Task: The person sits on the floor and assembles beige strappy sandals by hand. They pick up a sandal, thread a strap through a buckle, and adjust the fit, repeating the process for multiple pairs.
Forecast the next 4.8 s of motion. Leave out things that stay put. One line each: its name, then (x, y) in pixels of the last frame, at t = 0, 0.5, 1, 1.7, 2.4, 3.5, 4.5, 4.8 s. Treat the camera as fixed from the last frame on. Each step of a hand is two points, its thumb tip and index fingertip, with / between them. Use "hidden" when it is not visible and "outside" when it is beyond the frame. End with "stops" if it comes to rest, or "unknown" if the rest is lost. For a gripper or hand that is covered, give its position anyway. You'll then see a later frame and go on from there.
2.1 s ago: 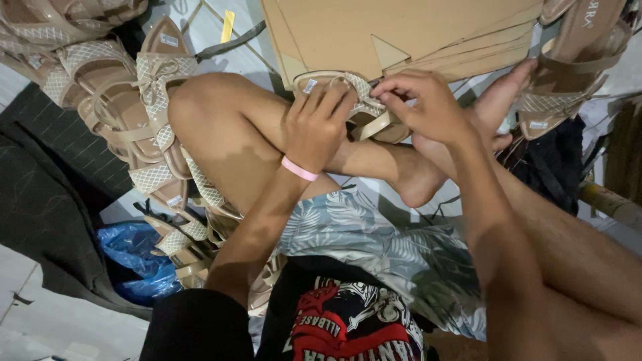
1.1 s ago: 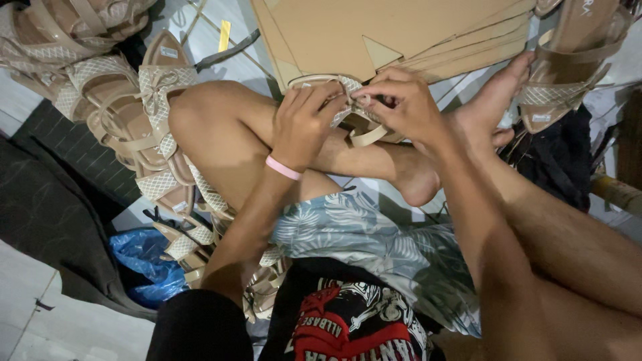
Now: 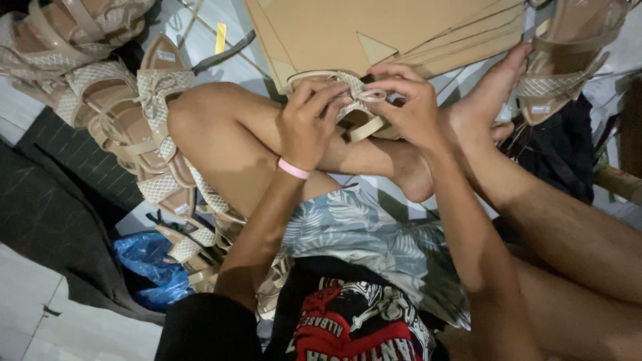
left hand: (344, 99)/(344, 84) (338, 106)/(342, 81) (342, 96)/(342, 76) (348, 106)/(345, 90) (334, 102)/(334, 75) (335, 108)/(334, 77) (333, 100)/(332, 90) (333, 101)/(332, 91)
right hand: (370, 106)/(368, 87) (359, 109)/(360, 93) (360, 105)/(362, 92) (367, 95)/(364, 89) (370, 98)/(369, 85) (375, 90)/(374, 92) (358, 115)/(369, 109) (359, 110)/(366, 99)

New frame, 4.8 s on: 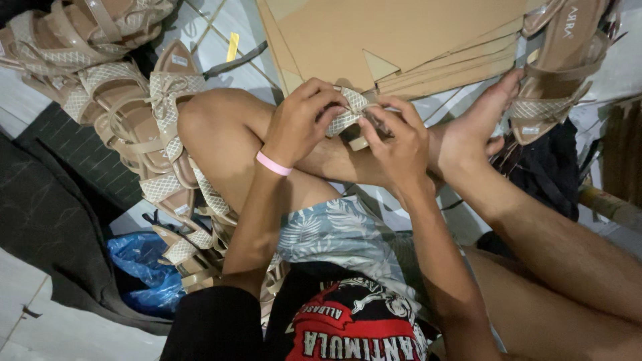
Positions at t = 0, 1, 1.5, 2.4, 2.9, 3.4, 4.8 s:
left hand: (341, 110)/(340, 101) (335, 113)/(338, 105) (346, 104)/(343, 97) (340, 116)/(339, 98) (341, 106)/(337, 102) (333, 100)/(336, 92) (341, 113)/(336, 91)
right hand: (363, 121)/(371, 111) (360, 122)/(371, 128) (374, 116)/(377, 111) (367, 127)/(372, 118) (358, 124)/(364, 123) (356, 127)/(365, 124) (374, 113)/(379, 106)

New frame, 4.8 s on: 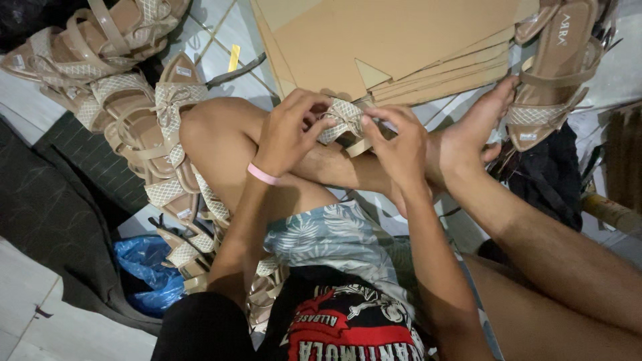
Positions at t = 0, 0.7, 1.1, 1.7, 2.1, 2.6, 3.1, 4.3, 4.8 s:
left hand: (332, 120)/(327, 100) (335, 106)/(335, 105) (330, 104)/(332, 101) (337, 120)/(329, 94) (334, 129)/(323, 95) (367, 114)/(349, 80) (360, 121)/(346, 83) (362, 107)/(339, 83) (333, 114)/(329, 106)
right hand: (366, 120)/(371, 113) (352, 128)/(360, 131) (348, 126)/(354, 134) (387, 114)/(384, 114) (359, 117)/(360, 109) (360, 114)/(360, 115) (361, 112)/(360, 111) (365, 106)/(362, 104) (370, 113)/(371, 92)

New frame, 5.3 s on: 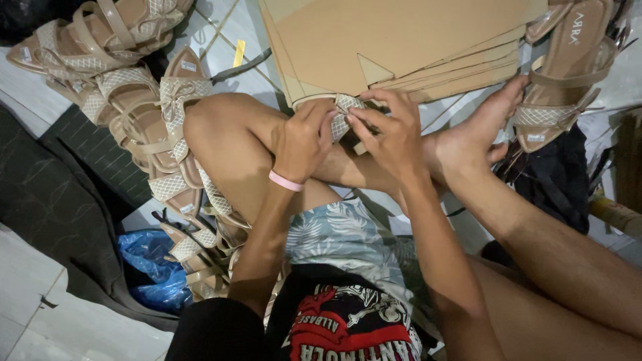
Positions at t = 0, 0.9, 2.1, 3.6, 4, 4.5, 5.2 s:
beige strappy sandal with bow: (349, 118) (351, 120) (361, 121) (357, 121) (349, 122) (353, 122) (362, 121)
left hand: (332, 114)/(333, 108) (331, 111)/(325, 101) (362, 115)/(338, 78) (341, 103)/(340, 96) (341, 108)/(340, 101) (342, 99)/(343, 95) (340, 103)/(322, 82)
right hand: (352, 119)/(352, 110) (356, 120)/(362, 109) (378, 116)/(380, 113) (365, 127)/(375, 123) (360, 125)/(366, 119) (358, 121)/(368, 128) (361, 135)/(379, 126)

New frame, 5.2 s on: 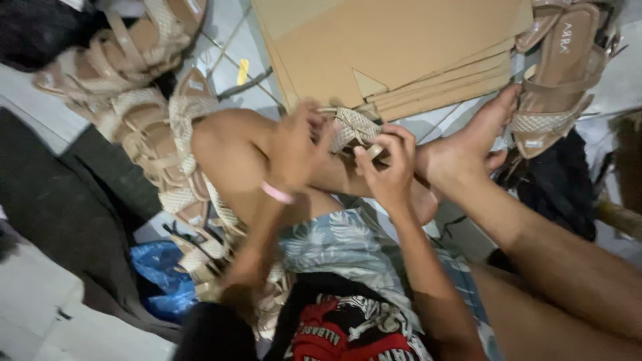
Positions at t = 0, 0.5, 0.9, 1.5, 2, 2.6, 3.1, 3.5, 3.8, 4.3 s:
beige strappy sandal with bow: (357, 132) (365, 145) (370, 146) (368, 126) (358, 125) (339, 130) (383, 59) (398, 41) (414, 45) (410, 39)
beige strappy sandal with bow: (555, 85) (555, 85) (555, 85) (555, 85) (555, 85) (555, 85) (555, 85) (566, 85) (570, 92) (621, 120)
left hand: (335, 116)/(317, 97) (365, 147)/(341, 99) (358, 163)/(328, 104) (352, 154)/(323, 95) (336, 151)/(307, 91) (348, 136)/(330, 43) (391, 77)/(354, 18) (416, 89)/(395, 23) (436, 88)/(401, 53) (439, 81)/(389, 52)
right hand: (357, 146)/(374, 137) (388, 153)/(393, 139) (416, 159)/(418, 152) (348, 251)/(350, 247) (356, 275)/(370, 273) (397, 338)/(396, 304) outside (579, 115)/(591, 111) (595, 134)/(617, 127) outside

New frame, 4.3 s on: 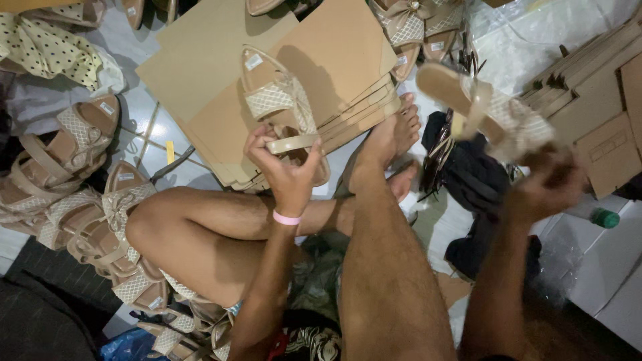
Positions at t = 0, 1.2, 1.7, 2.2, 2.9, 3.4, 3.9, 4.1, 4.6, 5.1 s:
beige strappy sandal with bow: (283, 112) (248, 125) (251, 126) (251, 128) (261, 128) (260, 132) (271, 134) (273, 132) (272, 131) (279, 125)
beige strappy sandal with bow: (494, 118) (327, 99) (332, 96) (332, 89) (334, 85) (334, 85) (334, 85) (333, 84) (324, 86) (324, 86)
left hand: (321, 136)/(268, 127) (299, 141)/(229, 136) (304, 145)/(228, 136) (271, 148)/(240, 125) (262, 122)/(245, 81) (261, 125)/(215, 80) (269, 124)/(242, 88) (281, 135)/(247, 91) (277, 131)/(245, 84) (280, 113)/(252, 60)
right hand: (552, 147)/(558, 140) (264, 32)/(261, 27) (276, 26)/(269, 22) (285, 16)/(290, 1) (350, 61)/(350, 51) (356, 93)/(367, 73) (348, 113)/(366, 82) (349, 116)/(368, 84) (340, 123)/(343, 104) (313, 168)/(305, 114)

